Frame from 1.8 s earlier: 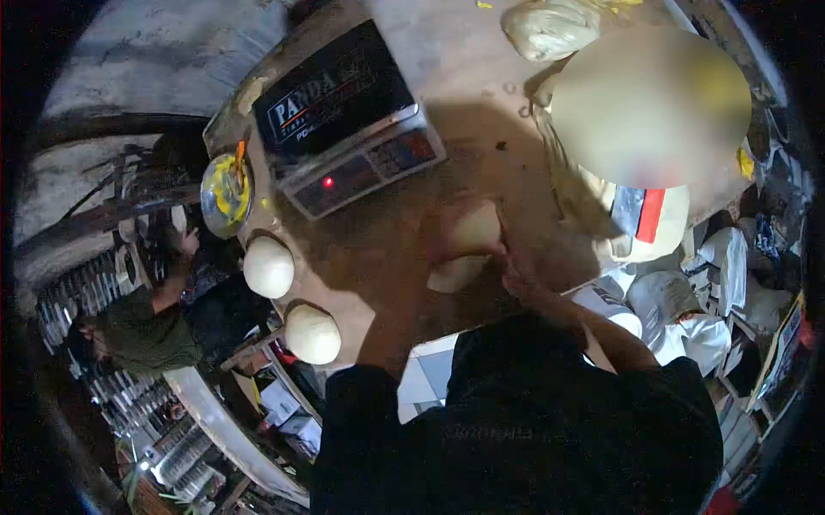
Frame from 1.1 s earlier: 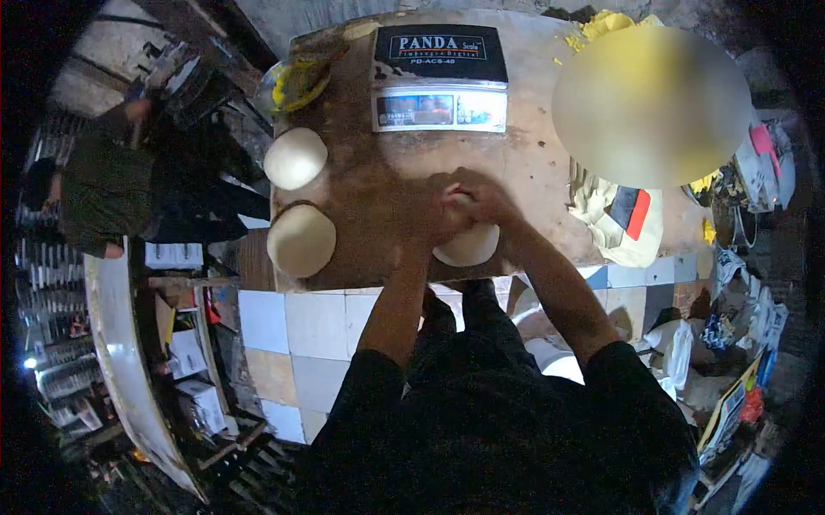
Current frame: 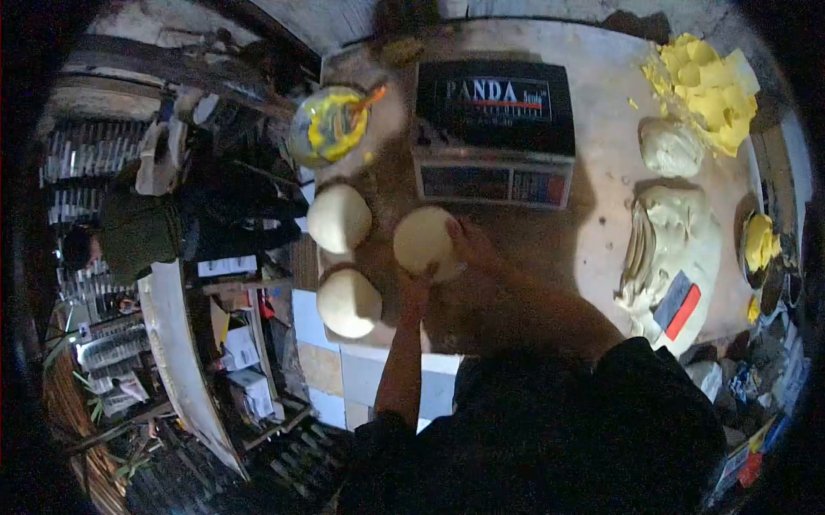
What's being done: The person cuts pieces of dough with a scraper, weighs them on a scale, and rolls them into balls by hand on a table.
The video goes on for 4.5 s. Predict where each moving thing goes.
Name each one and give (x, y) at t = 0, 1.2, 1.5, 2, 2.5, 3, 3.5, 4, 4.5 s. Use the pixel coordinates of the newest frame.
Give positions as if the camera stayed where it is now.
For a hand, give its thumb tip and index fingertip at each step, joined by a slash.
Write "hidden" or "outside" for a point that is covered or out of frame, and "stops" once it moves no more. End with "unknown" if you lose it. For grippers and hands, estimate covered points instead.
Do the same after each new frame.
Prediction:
round pale dough ball: (428, 243) (417, 217) (409, 188) stops
pale dough lump: (670, 147) (670, 147) (670, 147) (663, 152) (696, 138) (513, 328) (530, 274) (484, 338) (509, 330)
left hand: (432, 261)/(411, 246) (405, 219)/(391, 204) (393, 197)/(385, 187) (430, 262)/(404, 249) (518, 266)/(515, 241) (494, 333)/(492, 322) (560, 295)/(572, 257) (496, 379)/(494, 350) (495, 383)/(504, 365)
right hand: (452, 223)/(453, 225) (436, 209)/(435, 207) (430, 200)/(437, 198) (688, 153)/(683, 156) (736, 143)/(731, 135) (520, 372)/(524, 352) (579, 308)/(586, 292) (496, 368)/(496, 349) (525, 370)/(521, 355)

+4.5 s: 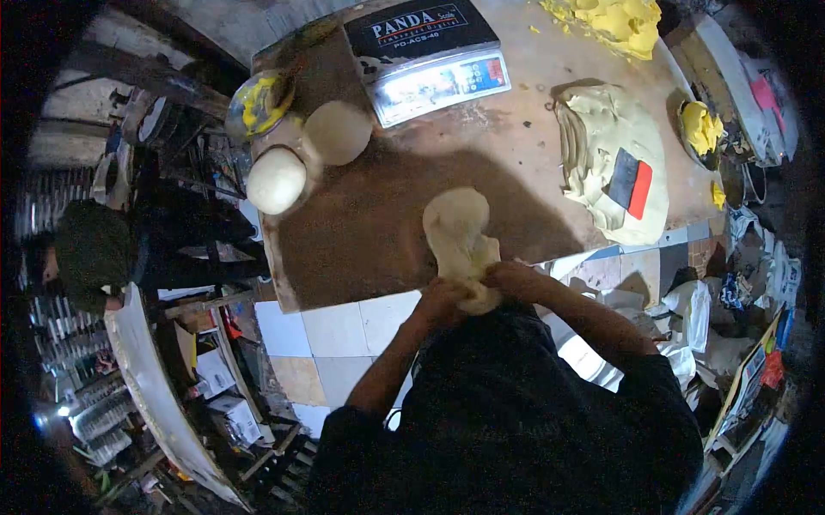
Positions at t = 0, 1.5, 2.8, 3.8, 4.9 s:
pale dough lump: (462, 247) (467, 226) (480, 232) (469, 226) (494, 169)
left hand: (463, 305)/(466, 282) (467, 247)/(456, 225) (482, 286)/(480, 259) (477, 248)/(465, 226) (480, 188)/(460, 152)
right hand: (491, 283)/(482, 268) (483, 244)/(479, 226) (488, 274)/(481, 244) (469, 248)/(458, 220) (474, 154)/(471, 146)

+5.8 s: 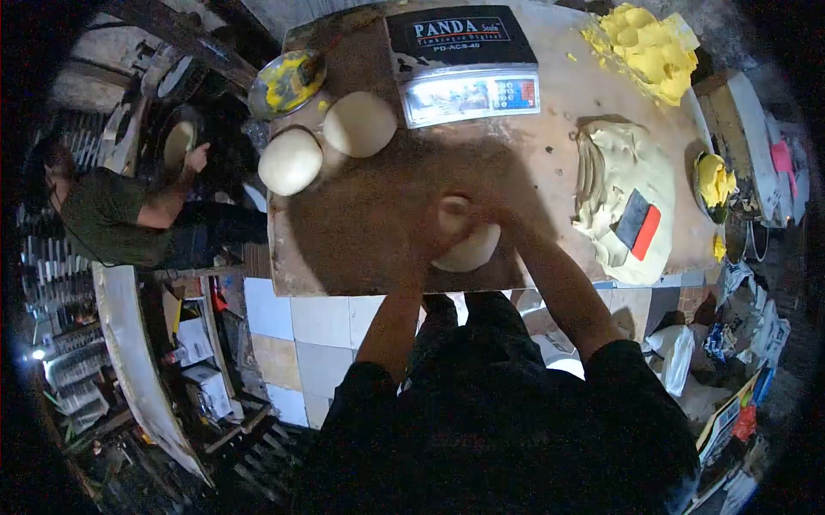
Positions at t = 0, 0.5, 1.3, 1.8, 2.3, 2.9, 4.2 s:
pale dough lump: (464, 236) (454, 250) (298, 248) stops
red-handled metal dough scraper: (638, 224) (638, 224) (638, 224) (639, 226) (624, 294) (621, 261) (571, 207)
irregular pale dough piece: hidden hidden hidden hidden hidden (582, 265) (510, 163)
left hand: (469, 228)/(455, 204) (441, 266)/(415, 247) (290, 257)/(266, 251) (313, 198)/(280, 178) (658, 242)/(664, 218) (582, 278)/(592, 260) (539, 150)/(539, 108)
right hand: (451, 212)/(446, 200) (483, 210)/(486, 213) (331, 225)/(338, 220) (655, 226)/(657, 228) (636, 300)/(646, 290) (633, 277)/(639, 268) (588, 211)/(585, 197)

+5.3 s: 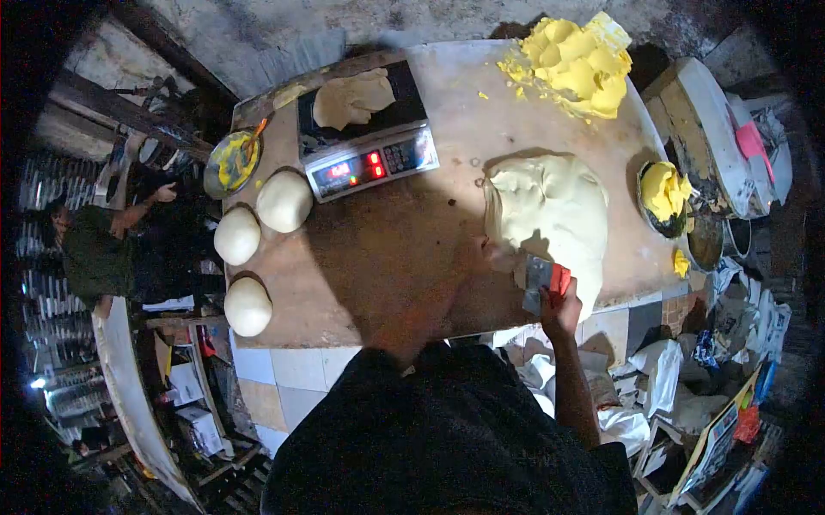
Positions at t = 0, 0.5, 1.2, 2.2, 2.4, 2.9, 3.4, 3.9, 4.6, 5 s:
red-handled metal dough scraper: (545, 282) (490, 229) (474, 228) (489, 256) (447, 199) (381, 81) (342, 137) (628, 287) (514, 304) (514, 304)
irregular pale dough piece: (353, 99) (353, 99) (353, 99) (353, 99) (353, 99) (337, 91) (351, 98) stops
left hand: (484, 258)/(480, 251) (464, 246)/(458, 251) (341, 120)/(331, 117) (376, 178)/(375, 176) (325, 113)/(320, 113) (318, 90)/(317, 80) (307, 84)/(306, 88) (507, 264)/(492, 235) (340, 177)/(332, 164) (319, 131)/(295, 116)
right hand: (542, 288)/(558, 276) (494, 240)/(505, 230) (481, 233)/(490, 218) (489, 256)/(497, 232) (444, 202)/(457, 184) (372, 84)/(392, 68) (346, 146)/(359, 119) (626, 287)/(643, 289) (491, 225)/(508, 214) (319, 98)/(320, 76)

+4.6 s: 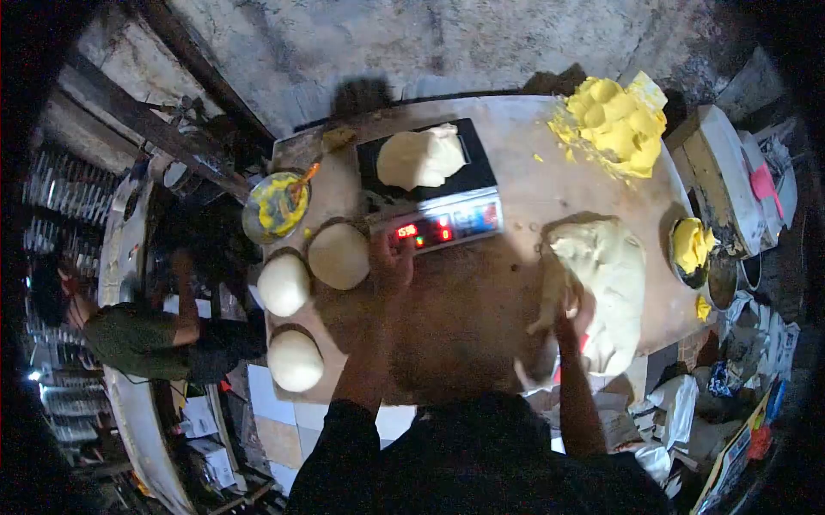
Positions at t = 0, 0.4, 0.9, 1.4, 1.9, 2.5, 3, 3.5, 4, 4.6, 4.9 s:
red-handled metal dough scraper: (562, 367) (562, 367) (562, 367) (563, 346) (598, 386) (583, 299) (577, 298) (534, 275) (549, 321) (587, 331) (589, 339)
irregular pale dough piece: (420, 157) (416, 152) (458, 262) (437, 316) (429, 314) stops
irregular pale dough piece: hidden hidden hidden hidden hidden (525, 334) (522, 312) (518, 311) (438, 158) (428, 159) (428, 159)
left hand: (417, 242)/(406, 227) (391, 188)/(362, 169) (404, 192)/(397, 176) (448, 327)/(442, 299) (605, 306)/(618, 296) (508, 372)/(506, 354) (552, 328)/(553, 290) (528, 314)/(527, 278) (439, 154)/(450, 128) (551, 258)/(539, 259) (552, 256)/(536, 254)
right hand: (559, 295)/(574, 284) (388, 151)/(389, 127) (460, 234)/(472, 221) (571, 345)/(583, 344) (613, 389)/(629, 380) (582, 325)/(594, 309) (593, 327)/(602, 300) (546, 280)/(543, 266) (550, 320)/(559, 305) (594, 342)/(610, 330) (595, 343)/(612, 333)

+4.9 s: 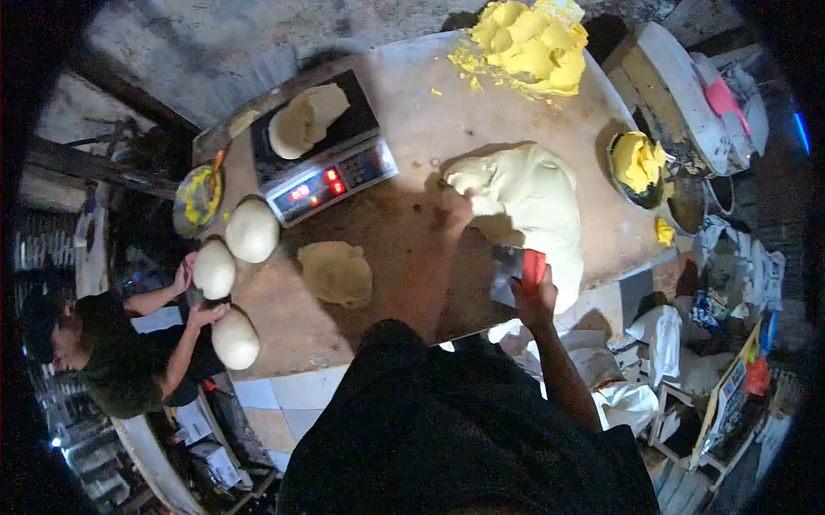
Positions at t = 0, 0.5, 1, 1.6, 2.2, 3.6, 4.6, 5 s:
red-handled metal dough scraper: (518, 274) (419, 198) (412, 190) (526, 276) (386, 192) (496, 269) (423, 277) (375, 282)
irregular pale dough piece: (307, 120) (307, 120) (307, 120) (307, 120) (307, 120) (307, 120) (314, 92) (372, 168)
left hand: (464, 189)/(448, 191) (422, 230)/(418, 235) (295, 115)/(285, 115) (450, 202)/(443, 197) (280, 147)/(272, 148) (436, 222)/(436, 220) (301, 140)/(278, 140) (334, 162)/(325, 137)
right hand: (513, 277)/(534, 264) (436, 214)/(431, 195) (423, 205)/(427, 181) (522, 283)/(541, 269) (388, 205)/(406, 181) (502, 279)/(518, 264) (280, 113)/(282, 98) (330, 192)/(330, 169)

